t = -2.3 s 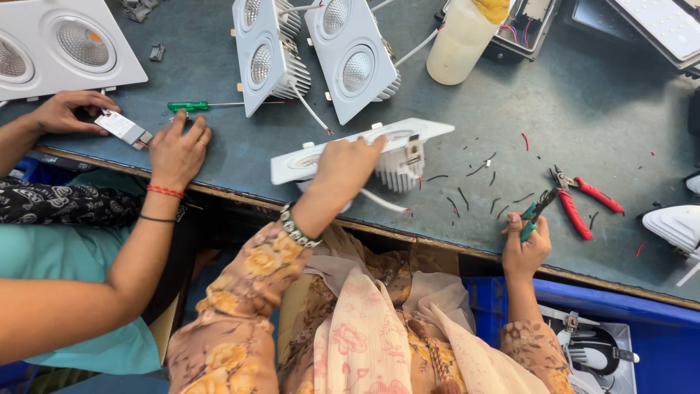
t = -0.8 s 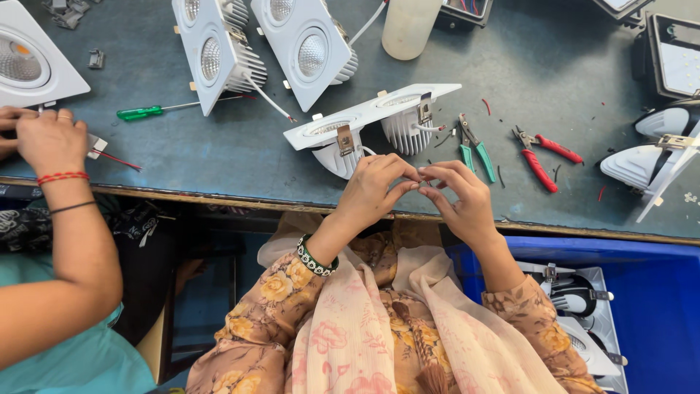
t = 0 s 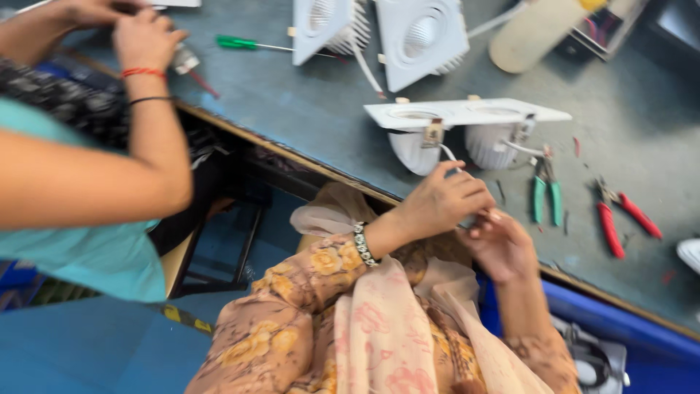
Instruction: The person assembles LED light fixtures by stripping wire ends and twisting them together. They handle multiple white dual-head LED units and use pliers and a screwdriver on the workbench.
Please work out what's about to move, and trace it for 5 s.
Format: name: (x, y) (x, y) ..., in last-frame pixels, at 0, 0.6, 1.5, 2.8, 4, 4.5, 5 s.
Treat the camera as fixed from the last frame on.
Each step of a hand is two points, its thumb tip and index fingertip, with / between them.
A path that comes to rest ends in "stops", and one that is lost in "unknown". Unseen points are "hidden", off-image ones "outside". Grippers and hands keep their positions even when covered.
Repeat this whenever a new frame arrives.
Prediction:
left hand: (477, 207)/(486, 205) (472, 210)/(472, 207) (468, 209)/(470, 213) (470, 213)/(471, 212) (465, 218)/(464, 214) stops
right hand: (496, 215)/(491, 218) (493, 221)/(498, 217) (483, 236)/(477, 237) (482, 231)/(487, 221) (471, 239)/(479, 228) (470, 221)/(468, 219) (484, 227)/(495, 216)

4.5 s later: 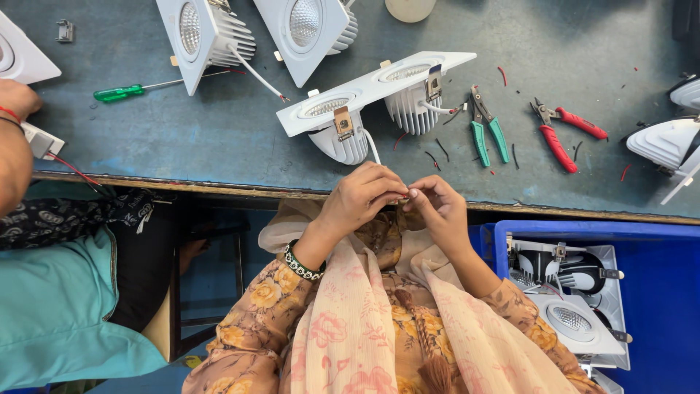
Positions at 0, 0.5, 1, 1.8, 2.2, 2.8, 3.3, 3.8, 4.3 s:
white dual-head LED fixture: (377, 102) (375, 101) (369, 111) (377, 108) (364, 99) (363, 106) (359, 115) (362, 111) (361, 110)
right hand: (413, 193)/(411, 191) (426, 195)/(433, 181) (411, 204)/(419, 201) (412, 226)/(411, 218) (404, 195)/(407, 186) (408, 198)/(413, 192) (401, 205)/(394, 209) (408, 212)/(411, 201) (404, 202)/(407, 199)

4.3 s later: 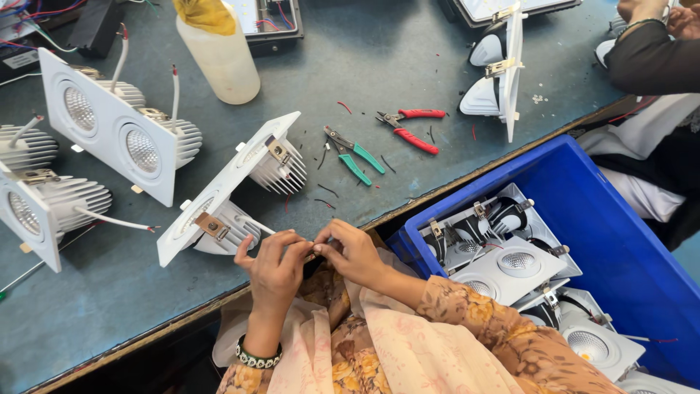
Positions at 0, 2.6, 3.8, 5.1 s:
white dual-head LED fixture: (235, 193) (235, 200) (230, 211) (220, 221)
left hand: (304, 245)/(306, 248) (280, 210)/(280, 203) (324, 254)/(323, 244) (322, 262)/(318, 256)
right hand: (318, 249)/(319, 244) outside (342, 255)/(341, 248) (347, 249)/(339, 235)

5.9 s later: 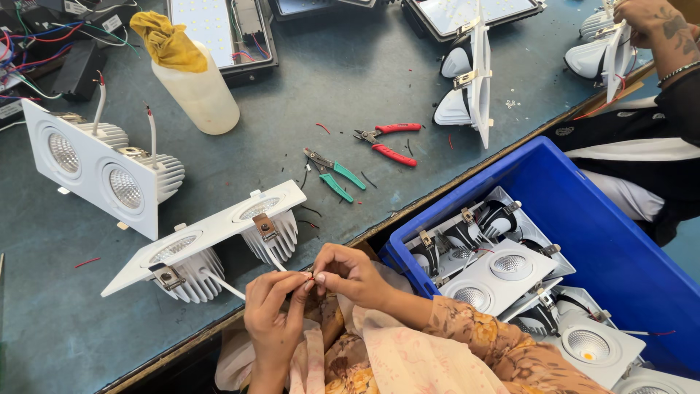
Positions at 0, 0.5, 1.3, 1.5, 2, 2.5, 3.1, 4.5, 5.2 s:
white dual-head LED fixture: (213, 245) (212, 233) (210, 236) (210, 235) (204, 237) (217, 244) (230, 244) (199, 234) (205, 238)
left hand: (309, 284)/(302, 277) (314, 276)/(309, 270) (306, 279)/(300, 278) (299, 279)/(301, 277) (298, 280)/(302, 277) (308, 287)/(308, 282) (309, 288)/(314, 285) (302, 281)/(305, 282) (310, 287)/(306, 283)
right hand: (320, 277)/(319, 276) (344, 254)/(341, 259) (311, 270)/(315, 264) (323, 279)/(325, 275) (331, 282)/(330, 265) (317, 281)/(317, 275) (334, 296)/(326, 304) (324, 272)/(325, 282) (317, 278)/(318, 274)

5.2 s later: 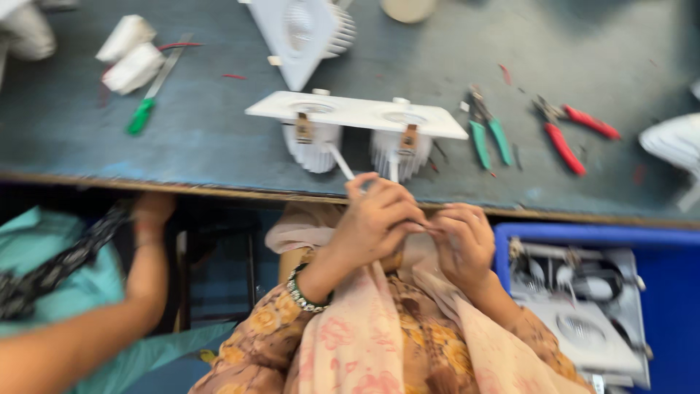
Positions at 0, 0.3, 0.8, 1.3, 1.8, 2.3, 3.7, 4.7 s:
left hand: (420, 227)/(419, 221) (416, 225)/(416, 221) (414, 230)/(412, 225) (416, 225)/(415, 229) (419, 223)/(422, 226) (421, 226)/(421, 230) (433, 219)/(427, 227) (432, 216)/(431, 221)
right hand: (428, 223)/(434, 220) (431, 228)/(434, 223) (437, 234)/(431, 235) (436, 236)/(439, 232) (439, 254)/(440, 245) (439, 230)/(441, 228) (444, 229)/(449, 227) (450, 225)/(448, 224)

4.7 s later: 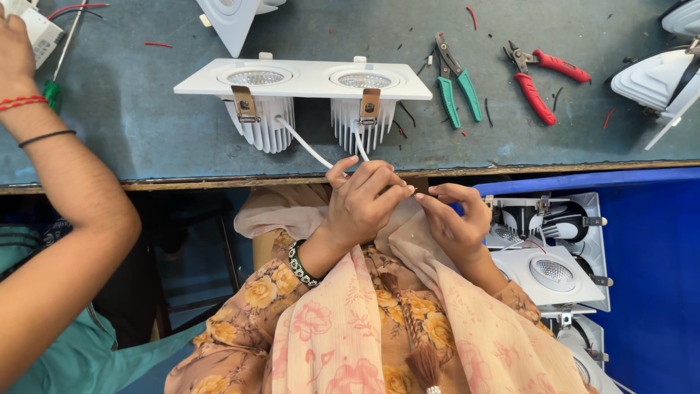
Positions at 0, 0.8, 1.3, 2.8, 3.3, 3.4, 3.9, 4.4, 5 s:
white dual-head LED fixture: (306, 91) (309, 90) (306, 89) (311, 87) (314, 90) (313, 89) (324, 100) (327, 93) (121, 64)
left hand: (405, 188)/(405, 194) (405, 198)/(406, 194) (399, 191)/(402, 195) (390, 190)/(398, 193) (387, 197)/(398, 198) (391, 198)/(402, 197) (325, 115)/(310, 80) (316, 85)/(316, 89) (99, 47)/(94, 46)
right hand: (425, 196)/(422, 195) (421, 195)/(412, 199) (422, 209)/(428, 202) (408, 196)/(410, 191) (412, 206)/(408, 213) (412, 203)/(405, 209) (378, 251)/(376, 244) (385, 248)/(386, 245) (380, 251)/(384, 245)

